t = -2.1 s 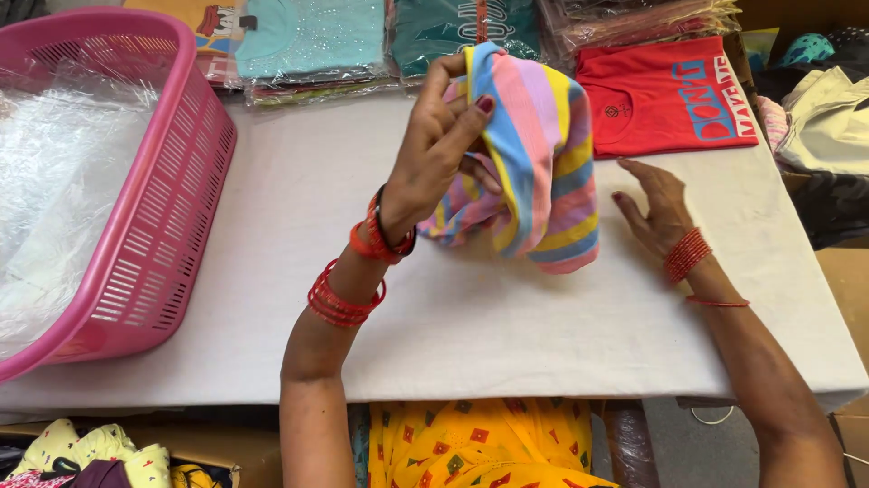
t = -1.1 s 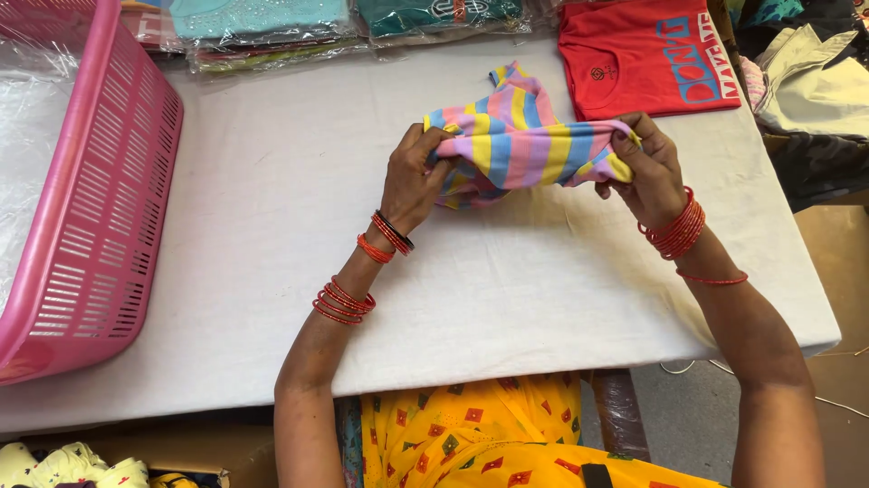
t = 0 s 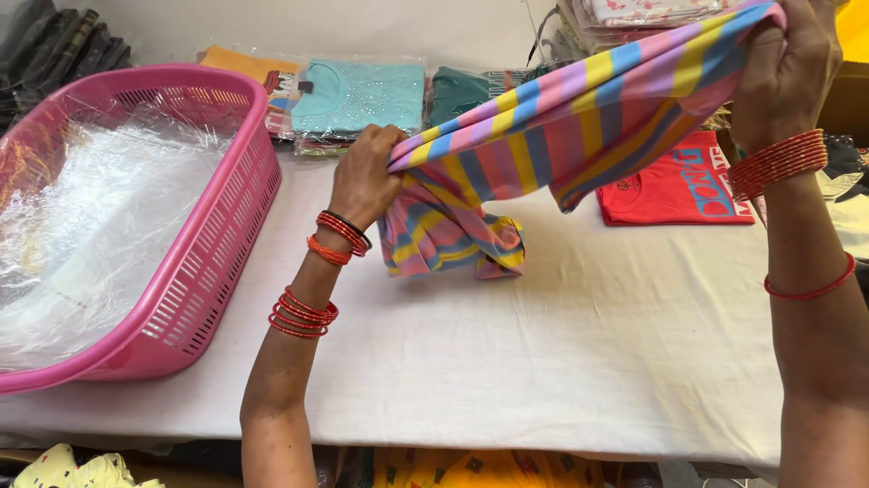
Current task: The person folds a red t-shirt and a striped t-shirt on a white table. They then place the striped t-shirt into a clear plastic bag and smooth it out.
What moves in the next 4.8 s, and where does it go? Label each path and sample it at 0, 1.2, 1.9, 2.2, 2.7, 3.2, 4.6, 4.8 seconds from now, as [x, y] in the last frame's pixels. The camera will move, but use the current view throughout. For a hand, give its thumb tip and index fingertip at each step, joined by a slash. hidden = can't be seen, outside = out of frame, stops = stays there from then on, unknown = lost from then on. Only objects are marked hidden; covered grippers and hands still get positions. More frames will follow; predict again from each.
pastel striped t-shirt: [543, 142] [529, 310] [487, 255] [474, 260] [485, 275] [497, 302] [496, 304] [493, 297]
left hand: [394, 169]/[403, 141] [265, 76]/[272, 39] [497, 406]/[518, 348] [403, 436]/[428, 385] [329, 399]/[348, 389] [342, 429]/[359, 403] [385, 166]/[380, 159] [385, 163]/[380, 149]
right hand: [770, 37]/[761, 15] [811, 163]/[788, 181] [614, 350]/[605, 286] [662, 354]/[657, 334] [727, 348]/[718, 343] [741, 418]/[712, 390] [640, 174]/[640, 166] [632, 176]/[641, 148]

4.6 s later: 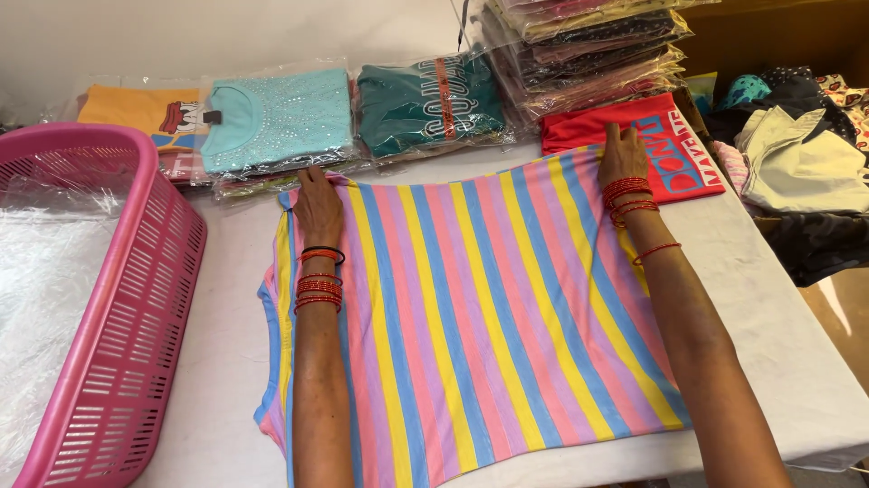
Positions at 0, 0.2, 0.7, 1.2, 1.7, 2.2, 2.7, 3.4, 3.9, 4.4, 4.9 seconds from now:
pastel striped t-shirt: [475, 312] [470, 309] [480, 298] [475, 298] [484, 297] [500, 306] [521, 299] [491, 297] stops
left hand: [329, 183]/[322, 176] [329, 180]/[319, 166] [516, 217]/[520, 202] [587, 146]/[584, 143] [612, 97]/[607, 100] [657, 141]/[649, 118] [690, 216]/[695, 172] [709, 170]/[712, 145] [695, 215]/[678, 179] [516, 357]/[528, 305] outside/[315, 459]
right hand: [609, 145]/[608, 136] [600, 153]/[606, 121] [651, 301]/[672, 256] [733, 371]/[750, 372] [759, 410]/[763, 409] [790, 428]/[799, 398] [796, 417]/[800, 379] [632, 351]/[636, 291] [718, 303]/[747, 258] [750, 451]/[748, 386] [784, 441]/[777, 399]

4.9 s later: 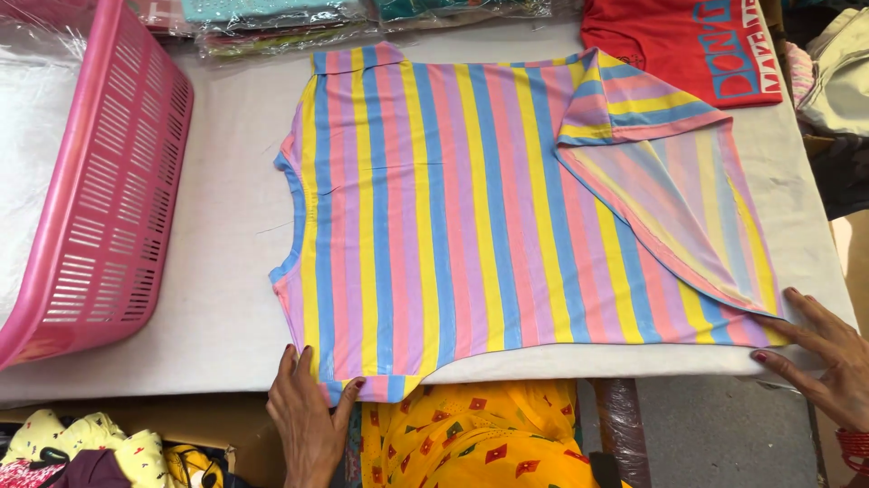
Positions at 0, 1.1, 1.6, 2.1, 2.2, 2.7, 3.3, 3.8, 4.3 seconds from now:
pastel striped t-shirt: [496, 210] [482, 227] [484, 227] [478, 225] [487, 219] [500, 227] [497, 202] stops
left hand: [357, 385]/[307, 350] [322, 367]/[319, 351] unknown
right hand: [755, 358]/[758, 322] [636, 109]/[646, 103] [687, 17]/[691, 12] [627, 58]/[640, 22] [546, 123]/[560, 74] [687, 79]/[697, 53] [597, 197]/[619, 150] [707, 193]/[731, 149] [702, 326]/[723, 266]

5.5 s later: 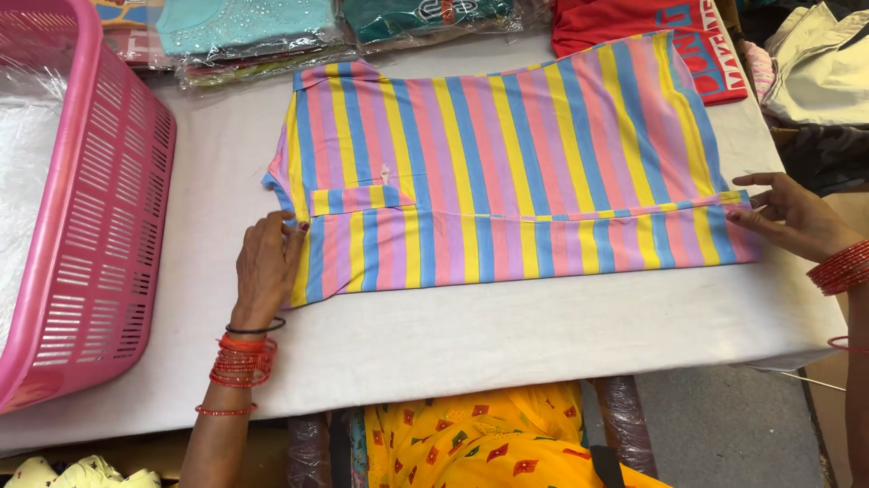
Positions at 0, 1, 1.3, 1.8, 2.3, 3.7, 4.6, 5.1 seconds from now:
pastel striped t-shirt: [502, 176] [497, 179] [493, 184] [492, 188] [495, 189] [490, 187] [477, 191] [484, 193]
left hand: [305, 227]/[291, 216] [278, 305]/[273, 305] [278, 321]/[269, 323] [357, 269]/[355, 246] [382, 251]/[376, 227] [377, 301]/[365, 248] [340, 86]/[311, 60] [326, 125]/[315, 109]
right hand: [740, 217]/[737, 185] [759, 243]/[764, 212] [764, 245]/[772, 219] [708, 228]/[706, 200] [714, 223]/[707, 210] [680, 237]/[694, 191] [627, 65]/[620, 30] [647, 83]/[656, 65]

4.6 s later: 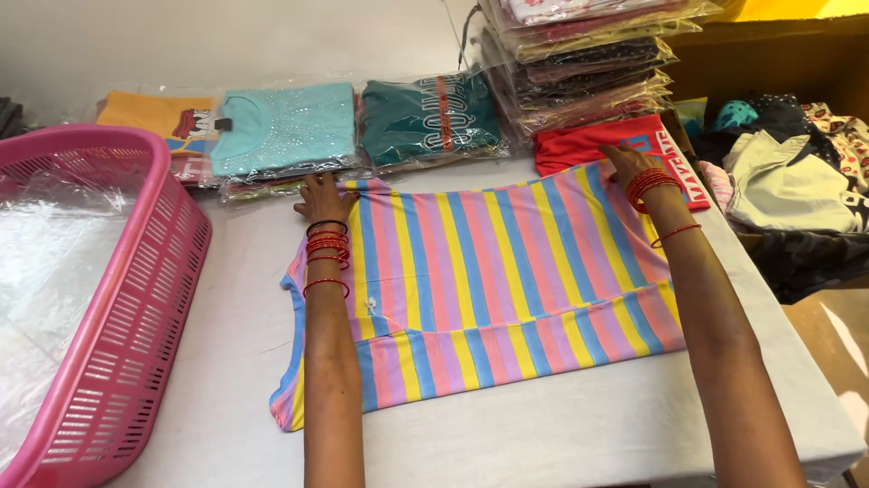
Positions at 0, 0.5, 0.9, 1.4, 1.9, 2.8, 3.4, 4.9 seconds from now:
pastel striped t-shirt: [482, 285] [488, 292] [476, 303] [481, 317] [481, 319] [490, 306] [482, 307] [494, 301]
left hand: [355, 194]/[330, 174] [341, 233]/[332, 219] [307, 344]/[326, 318] [291, 382]/[306, 369] [305, 366]/[306, 342] [311, 265]/[302, 268] [374, 323]/[365, 284] [283, 268]/[263, 265]
right hand: [612, 172]/[602, 144] [631, 191]/[636, 176] [676, 274]/[672, 263] [716, 313]/[692, 297] [721, 293]/[698, 281] [653, 210]/[674, 209] [619, 281]/[611, 242] [669, 241]/[686, 223]

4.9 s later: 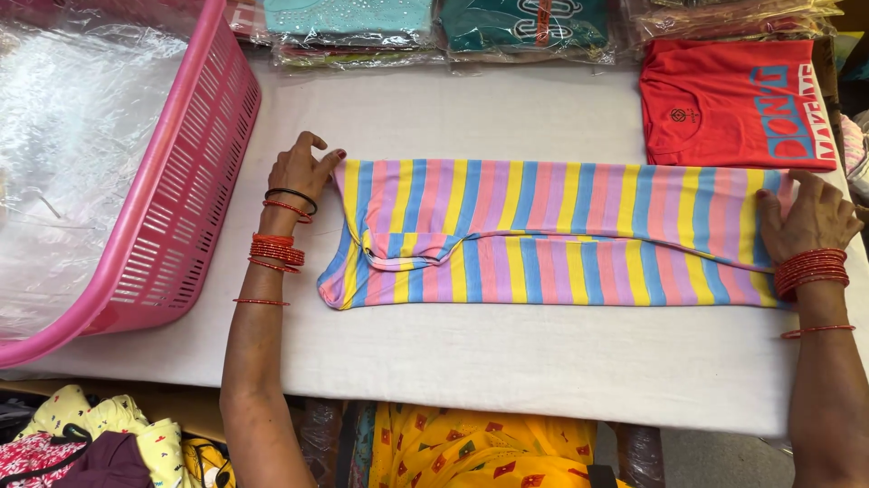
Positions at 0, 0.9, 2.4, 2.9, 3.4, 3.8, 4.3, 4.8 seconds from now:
pastel striped t-shirt: [557, 233] [553, 235] [544, 238] [544, 236] [546, 244] [453, 236] [435, 231] [429, 240]
left hand: [341, 154]/[320, 148] [356, 156]/[353, 145] [419, 219]/[408, 172] [467, 242]/[458, 190] [535, 219]/[555, 208] [414, 269]/[448, 249] [220, 378]/[239, 329] [355, 272]/[349, 233]
right hand: [769, 205]/[798, 189] [778, 199]/[794, 182] [753, 224]/[811, 239] [747, 235]/[783, 245] [767, 196]/[753, 190] [475, 164]/[479, 147] [345, 231]/[369, 187] [470, 199]/[481, 155]

